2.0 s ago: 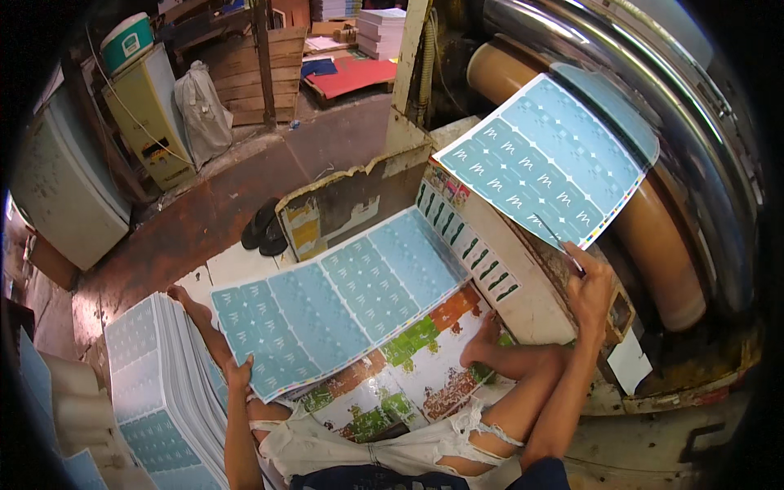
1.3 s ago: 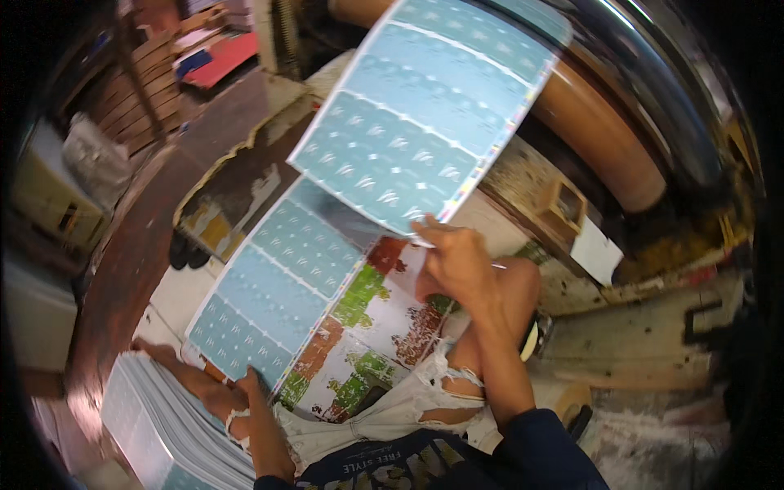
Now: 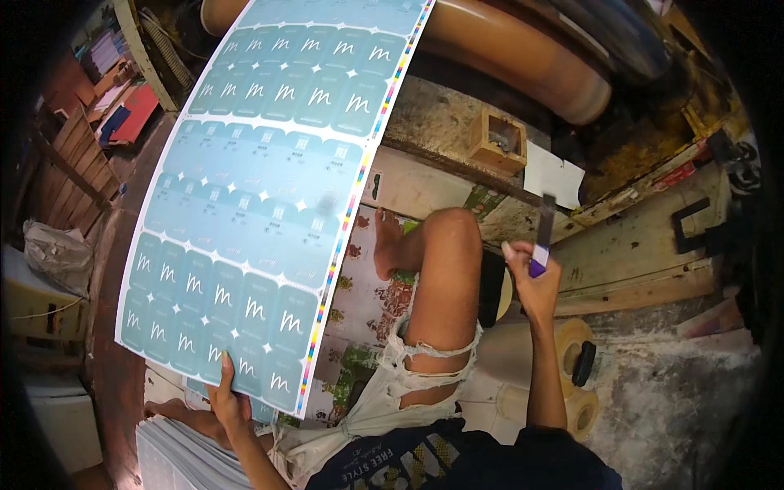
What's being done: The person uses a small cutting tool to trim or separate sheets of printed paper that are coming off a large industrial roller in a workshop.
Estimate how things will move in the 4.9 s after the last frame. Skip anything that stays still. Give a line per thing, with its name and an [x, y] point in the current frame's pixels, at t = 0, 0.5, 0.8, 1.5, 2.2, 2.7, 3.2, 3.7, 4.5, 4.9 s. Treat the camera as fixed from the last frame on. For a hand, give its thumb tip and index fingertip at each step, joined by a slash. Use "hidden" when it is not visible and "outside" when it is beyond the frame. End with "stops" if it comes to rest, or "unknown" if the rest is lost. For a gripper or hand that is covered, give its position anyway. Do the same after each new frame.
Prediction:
purple-handled knife: [541, 245] [541, 241] [537, 278] [525, 331] [389, 194] [383, 128] [303, 293] [265, 485] [276, 467] [432, 127]
teal printed sheet: [272, 159] [274, 145] [246, 223] [224, 351] [241, 304] [237, 307] [214, 360] [209, 380] [181, 459] [181, 459]
teal printed sheet: hidden hidden outside [296, 59] [325, 36] [320, 18] [247, 108] [163, 377] [195, 286] [223, 259]
left hand: [225, 360]/[214, 345] [226, 360]/[214, 349] [222, 428]/[213, 412] outside outside outside [212, 482]/[207, 477] [207, 455]/[198, 455] [221, 445]/[213, 429] [223, 445]/[211, 429]
right hand: [506, 252]/[510, 255] [508, 258]/[523, 246] [507, 289]/[523, 280] [523, 322]/[518, 327] [385, 176]/[378, 173] [411, 119]/[368, 99] [335, 300]/[296, 283] [277, 488]/[251, 478] [292, 474]/[276, 459] [417, 101]/[413, 98]

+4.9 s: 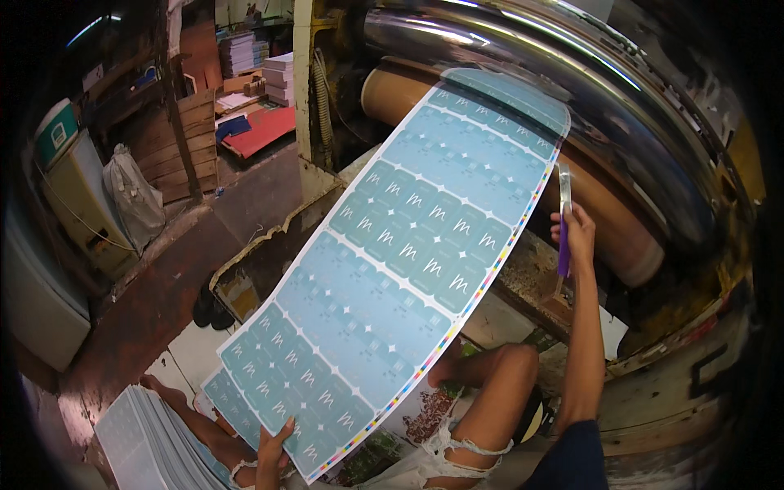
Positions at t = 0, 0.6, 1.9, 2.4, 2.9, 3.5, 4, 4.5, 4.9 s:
purple-handled knife: [565, 220] [563, 202] [449, 350] [440, 396] [412, 424] [391, 473] [366, 482] [435, 206] [530, 230]
teal printed sheet: [392, 269] [406, 264] [243, 435] [221, 454] [251, 428] [214, 454] [214, 454] hidden hidden
teal printed sheet: [496, 116] [487, 127] [354, 313] [353, 333] [369, 328] [370, 325] [364, 318] [348, 298] [341, 313]
left hand: [290, 423]/[279, 407] [264, 453]/[253, 439] [223, 456]/[214, 449] [251, 449]/[208, 449] [263, 470]/[233, 454] [287, 452]/[252, 437] [307, 423]/[299, 407] [248, 443]/[239, 428] [223, 455]/[211, 441]
right hand: [562, 205]/[556, 205] [548, 202]/[552, 192] [459, 359]/[438, 338] [454, 399]/[429, 379] [442, 429]/[418, 406] [416, 471]/[390, 446] [381, 478]/[361, 466] [450, 227]/[443, 223] [532, 217]/[527, 217]

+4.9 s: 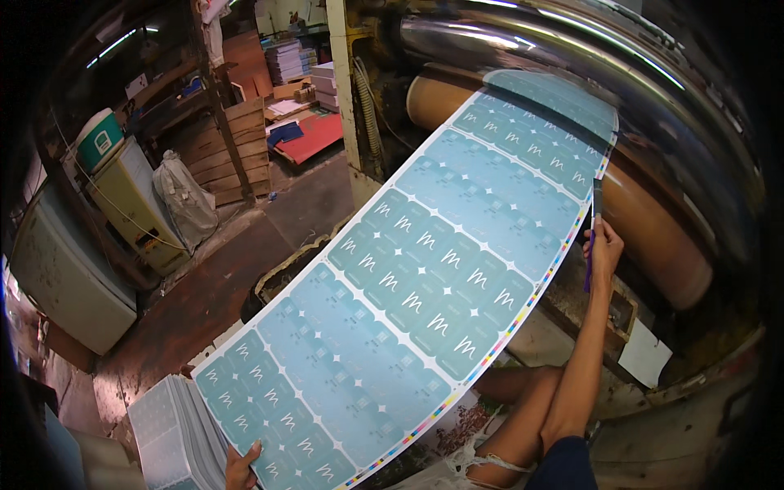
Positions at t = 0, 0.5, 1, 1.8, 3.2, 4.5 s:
purple-handled knife: [593, 233] [565, 239] [576, 219] [509, 280] [413, 223] [589, 234]
teal printed sheet: [398, 312] [368, 339] [342, 357] [359, 357] [327, 398] hidden
teal printed sheet: [533, 141] [533, 166] [543, 156] [522, 204] [467, 230] [429, 305]
left hand: [256, 444]/[245, 429] [235, 453]/[227, 439] [228, 454]/[220, 448] [304, 425]/[264, 414] [364, 350]/[360, 340] [296, 436]/[291, 425]
right hand: [596, 218]/[591, 219] [584, 254]/[571, 217] [583, 240]/[580, 207] [512, 299]/[521, 299] [417, 240]/[416, 256] [594, 215]/[587, 217]

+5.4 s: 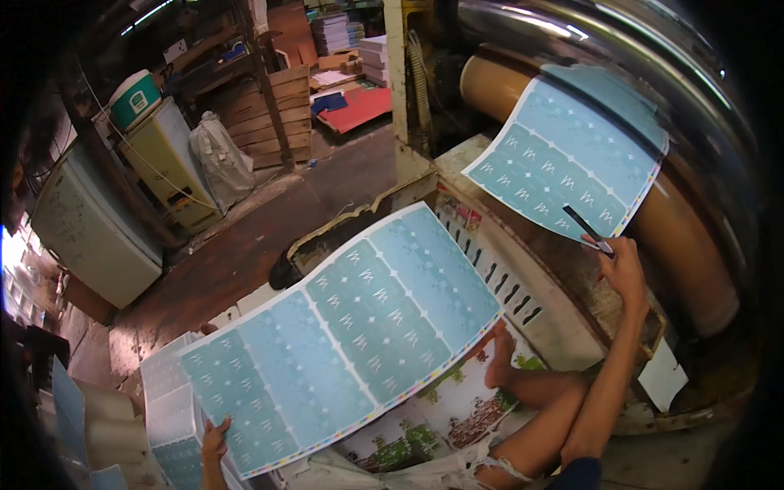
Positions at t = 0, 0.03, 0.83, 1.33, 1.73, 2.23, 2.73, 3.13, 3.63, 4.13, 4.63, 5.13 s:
purple-handled knife: [590, 233] [587, 232] [438, 331] [399, 347] [378, 321] [365, 369] [381, 360] [679, 151] [657, 160] [660, 118] [659, 157] [365, 324]
teal printed sheet: [343, 337] [344, 335] [309, 353] [266, 348] [266, 348] [266, 348] [266, 348] [266, 348] hidden hidden hidden hidden
teal printed sheet: [566, 159] [565, 157] [302, 272] [257, 275] [278, 232] [430, 150] [518, 153] [493, 218] [475, 240] [480, 245] [401, 320] [288, 350]
teal printed sheet: hidden hidden hidden hidden hidden hidden hidden [607, 74] [595, 83] [615, 60] [634, 88] [385, 236]
left hand: [231, 416]/[226, 406] [230, 418]/[225, 409] [253, 371]/[228, 359] [137, 317]/[118, 292] [137, 290]/[123, 265] [153, 287]/[148, 268] [334, 377]/[329, 359] [318, 382]/[316, 361] [304, 396]/[303, 378] [312, 389]/[298, 369] [263, 421]/[249, 413] [224, 404]/[208, 391]
right hand: [606, 251]/[595, 234] [602, 248]/[592, 234] [441, 353]/[447, 347] [410, 378]/[420, 370] [392, 349]/[405, 342] [397, 395]/[412, 383] [409, 381]/[407, 377] [682, 129]/[675, 134] [659, 140]/[653, 146] [672, 132]/[660, 106] [665, 172]/[659, 168] [365, 354]/[387, 351]

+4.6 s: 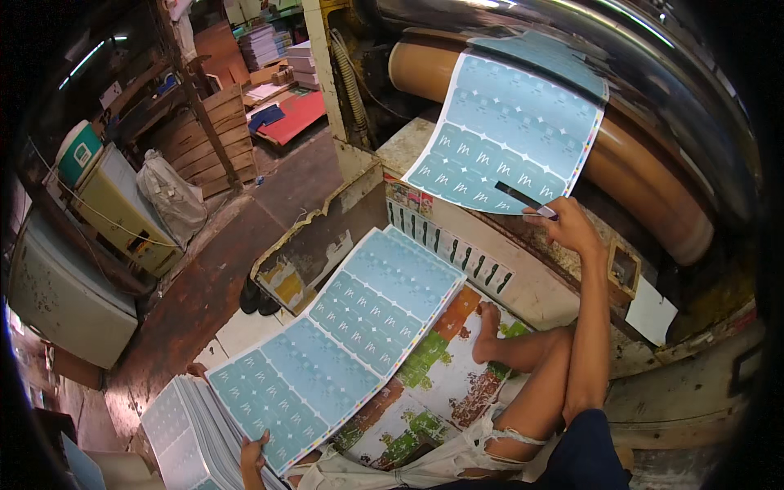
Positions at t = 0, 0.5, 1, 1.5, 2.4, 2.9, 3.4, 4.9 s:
purple-handled knife: [529, 202] [311, 361] [327, 380] [315, 392] [338, 372] [480, 309] [459, 319] [391, 338]
teal printed sheet: [343, 343] [271, 373] [289, 373] [230, 416] [230, 416] [230, 416] hidden hidden
teal printed sheet: [508, 137] [274, 352] [307, 345] [338, 316] [349, 320] [344, 331] [340, 342] [324, 350]
teal printed sheet: hidden hidden hidden hidden hidden [440, 182] [385, 241] [397, 274]
left hand: [267, 433]/[257, 429] [234, 428]/[218, 420] [278, 437]/[247, 437] [288, 378]/[313, 375] [287, 413]/[286, 403] [269, 426]/[268, 415] [257, 436]/[256, 425] [266, 406]/[261, 401]
right hand: [533, 218]/[531, 211] [316, 379]/[329, 375] [329, 400]/[346, 395] [330, 407]/[344, 401] [337, 378]/[339, 368] [480, 300]/[481, 293] [465, 316]/[455, 291] [398, 352]/[409, 349]

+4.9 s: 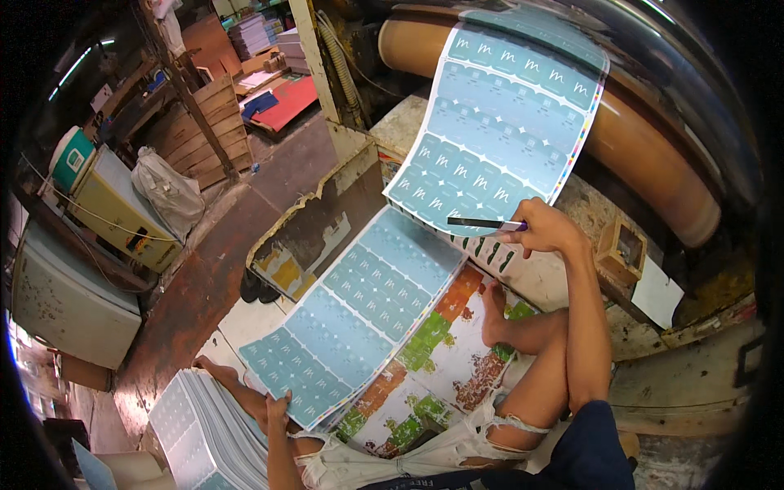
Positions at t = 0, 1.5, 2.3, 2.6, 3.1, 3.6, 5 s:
purple-handled knife: [492, 224] [465, 230] [565, 196] [567, 186] [591, 167] [552, 164] [474, 247]
teal printed sheet: [355, 312] [292, 366] [292, 366] hidden hidden hidden hidden
teal printed sheet: [496, 135] [436, 199] [390, 274] [386, 277] [382, 298] [375, 315] [335, 315]
teal printed sheet: hidden hidden [498, 98] [500, 89] [503, 95] [507, 94] [497, 124]
left hand: [289, 391]/[280, 387] [367, 349]/[360, 334] [292, 415]/[287, 400] [294, 421]/[294, 408] [284, 436]/[281, 423] [282, 445]/[276, 436] [396, 297]/[409, 299]
right hand: [506, 239]/[516, 237] [470, 253]/[479, 256] [568, 182]/[568, 175] [568, 172]/[562, 168] [582, 172]/[585, 146] [564, 177]/[553, 162] [501, 255]/[510, 252]

